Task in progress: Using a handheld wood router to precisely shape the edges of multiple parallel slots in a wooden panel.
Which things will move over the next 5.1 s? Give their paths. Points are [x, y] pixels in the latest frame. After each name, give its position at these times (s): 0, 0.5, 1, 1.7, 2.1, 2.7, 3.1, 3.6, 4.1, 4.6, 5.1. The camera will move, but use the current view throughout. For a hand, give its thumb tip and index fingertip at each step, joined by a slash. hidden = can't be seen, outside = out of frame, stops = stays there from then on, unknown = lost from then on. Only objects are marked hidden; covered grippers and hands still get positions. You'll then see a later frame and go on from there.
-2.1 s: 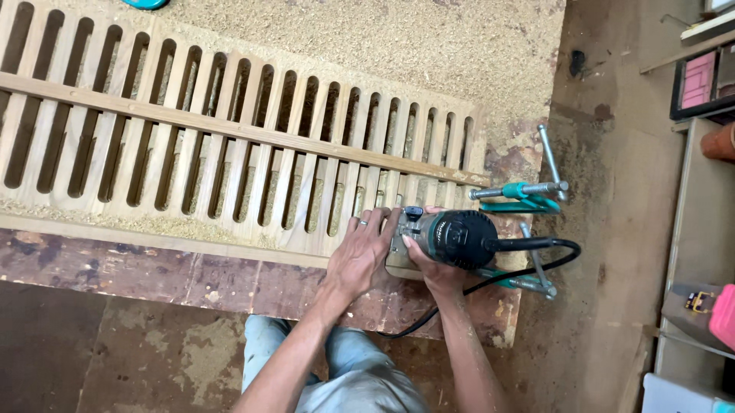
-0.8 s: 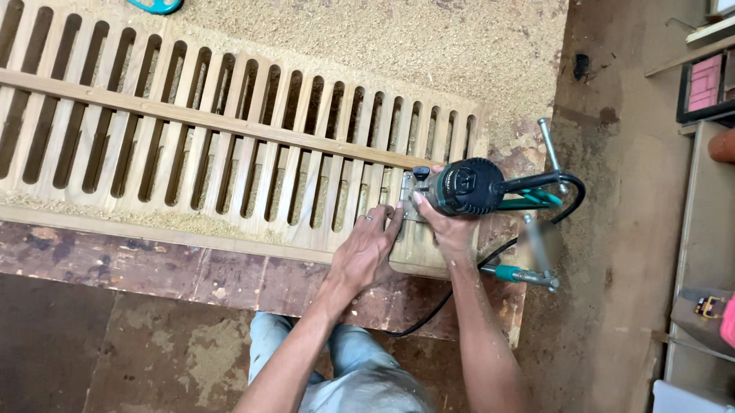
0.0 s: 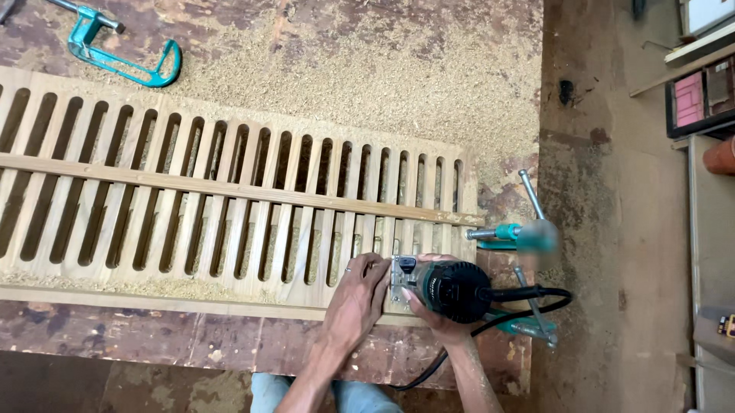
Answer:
teal and black wood router: [443, 288] [445, 243] [455, 241] [449, 286] [449, 261] [449, 286] [447, 301] [446, 263] [444, 236] [453, 237] [451, 300]
left hand: [386, 277]/[391, 259] [402, 273]/[399, 247] [405, 271]/[406, 245] [399, 314]/[379, 304] [448, 357]/[447, 348] [383, 344]/[375, 273] [399, 335]/[392, 280] [398, 296]/[399, 256] [398, 268]/[399, 237] [401, 271]/[404, 243] [401, 316]/[396, 291]
right hand: [406, 289]/[427, 261] [401, 237]/[422, 222] [415, 240]/[432, 226] [415, 283]/[431, 263] [403, 269]/[422, 251] [408, 284]/[424, 270] [407, 300]/[426, 277] [409, 265]/[426, 245] [405, 242]/[424, 228] [413, 246]/[432, 231] [414, 298]/[432, 275]

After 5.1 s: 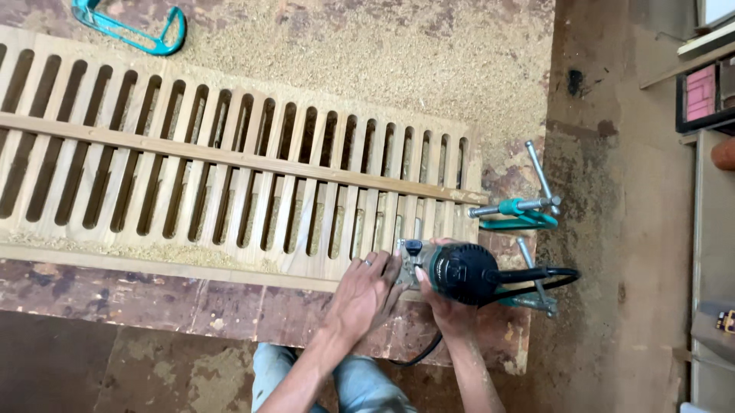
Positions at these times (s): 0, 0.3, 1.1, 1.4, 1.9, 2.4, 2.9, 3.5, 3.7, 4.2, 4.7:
teal and black wood router: [452, 271] [444, 271] [449, 213] [453, 213] [459, 212] [454, 260] [447, 271] [449, 221] [456, 211] [454, 230] [450, 267]
left hand: [402, 286]/[398, 263] [400, 280]/[394, 261] [396, 241]/[402, 218] [398, 241]/[403, 217] [403, 243]/[405, 221] [412, 287]/[400, 251] [391, 284]/[391, 274] [392, 250]/[395, 229] [399, 243]/[401, 224] [404, 255]/[401, 238] [402, 280]/[400, 260]
right hand: [416, 268]/[435, 245] [415, 266]/[436, 243] [402, 215]/[449, 197] [403, 210]/[453, 192] [414, 215]/[461, 191] [417, 251]/[435, 234] [408, 264]/[427, 246] [407, 221]/[433, 205] [411, 213]/[437, 195] [418, 228]/[430, 219] [418, 263]/[433, 254]

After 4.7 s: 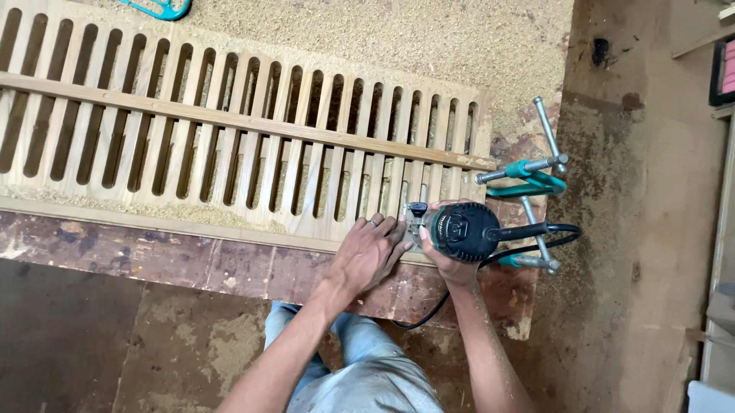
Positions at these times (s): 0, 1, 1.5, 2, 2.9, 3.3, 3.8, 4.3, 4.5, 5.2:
teal and black wood router: [454, 231] [461, 172] [456, 210] [459, 169] [449, 154] [455, 154] [459, 154] [450, 137] [461, 119] [531, 160]
left hand: [407, 244]/[406, 225] [404, 216]/[408, 194] [403, 241]/[405, 218] [417, 229]/[409, 202] [425, 237]/[409, 220] [432, 230]/[420, 214] [438, 232]/[426, 213] [385, 234]/[378, 220] [405, 306]/[400, 293] [458, 362]/[471, 350]
right hand: [421, 225]/[436, 216] [426, 168]/[440, 160] [421, 203]/[435, 196] [417, 170]/[450, 152] [426, 153]/[441, 148] [431, 150]/[442, 146] [436, 150]/[447, 144] [419, 138]/[437, 130] [431, 124]/[439, 105] [496, 150]/[537, 122]

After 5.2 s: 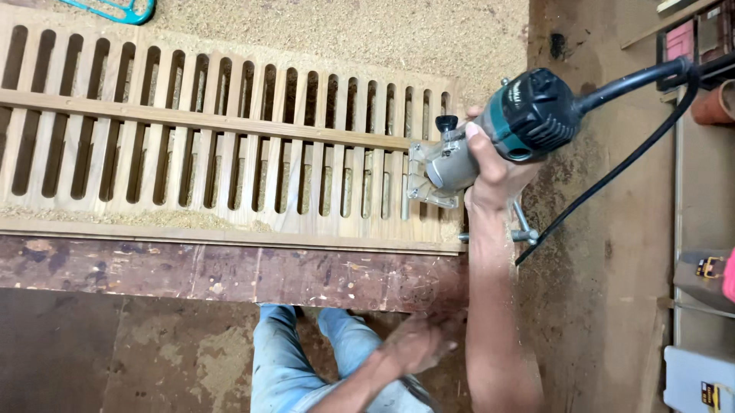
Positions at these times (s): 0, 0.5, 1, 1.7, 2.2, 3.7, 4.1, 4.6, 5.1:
teal and black wood router: [505, 132] [470, 147] [466, 151] [471, 139] [466, 134] [448, 137] [451, 144] [457, 148] [457, 154]
left hand: [452, 342]/[464, 329] [446, 357]/[458, 327] [447, 304]/[443, 306] [542, 225]/[515, 178] [502, 256]/[509, 223] [421, 208]/[408, 186] [421, 212]/[408, 186] [421, 216]/[409, 187] [420, 218]/[409, 189]
right hand: [472, 125]/[507, 95] [438, 143]/[472, 119] [440, 155]/[498, 137] [432, 135]/[475, 119] [435, 130]/[463, 119] [422, 138]/[432, 131] [420, 146]/[445, 129] [423, 153]/[435, 138] [425, 159]/[438, 145]

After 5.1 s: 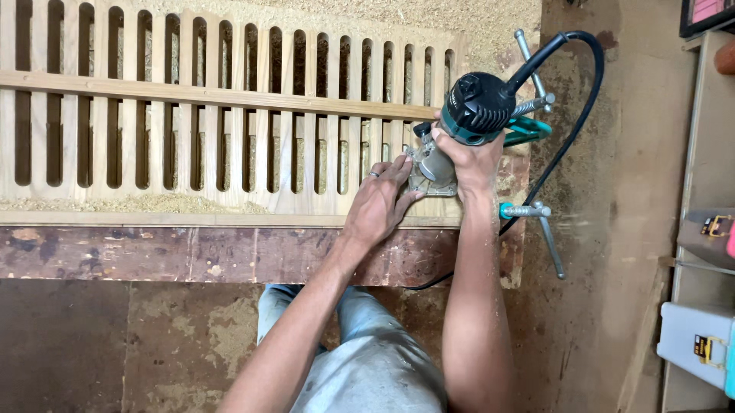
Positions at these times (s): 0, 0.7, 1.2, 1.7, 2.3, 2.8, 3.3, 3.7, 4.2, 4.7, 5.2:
teal and black wood router: [464, 124] [468, 150] [467, 149] [467, 143] [468, 136] [466, 133] [468, 138] [467, 139] [469, 130] [468, 144] [468, 131]
left hand: [423, 194]/[411, 162] [417, 203]/[411, 167] [415, 196]/[411, 161] [413, 189]/[410, 152] [411, 179]/[410, 145] [412, 176]/[409, 141] [411, 180]/[410, 148] [416, 182]/[404, 98] [416, 176]/[405, 103] [403, 185]/[397, 146] [412, 174]/[404, 140]
right hand: [429, 131]/[443, 115] [429, 155]/[448, 132] [427, 154]/[450, 129] [429, 144]/[450, 126] [428, 135]/[447, 119] [425, 130]/[455, 108] [429, 128]/[474, 108] [431, 132]/[468, 111] [432, 124]/[468, 104] [433, 134]/[463, 116] [424, 121]/[458, 100]

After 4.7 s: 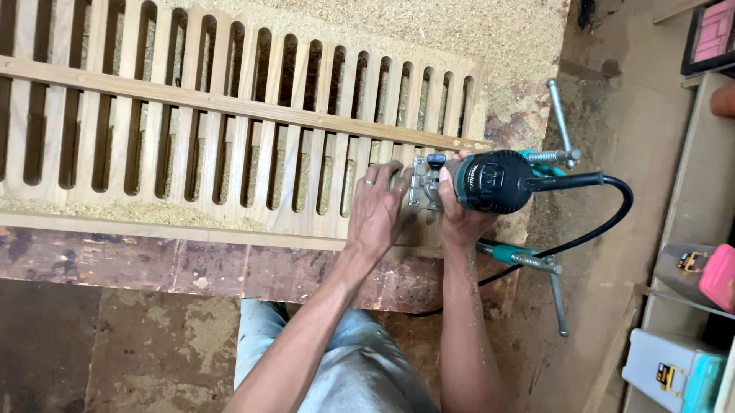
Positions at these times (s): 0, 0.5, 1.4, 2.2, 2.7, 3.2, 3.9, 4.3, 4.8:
teal and black wood router: [479, 182] [480, 170] [487, 171] [485, 174] [479, 188] [480, 192] [475, 214] [478, 191] [476, 186]
left hand: [405, 210]/[403, 171] [416, 201]/[412, 167] [424, 234]/[419, 165] [413, 238]/[440, 163] [422, 267]/[425, 168] [428, 266]/[427, 171] [426, 266]/[424, 186] [435, 276]/[448, 263] [392, 277]/[387, 239]
right hand: [443, 167]/[477, 154] [438, 155]/[476, 140] [441, 162]/[486, 143] [434, 174]/[499, 160] [433, 180]/[499, 172] [427, 177]/[481, 167] [431, 200]/[470, 189] [434, 188]/[493, 177] [420, 187]/[489, 174]

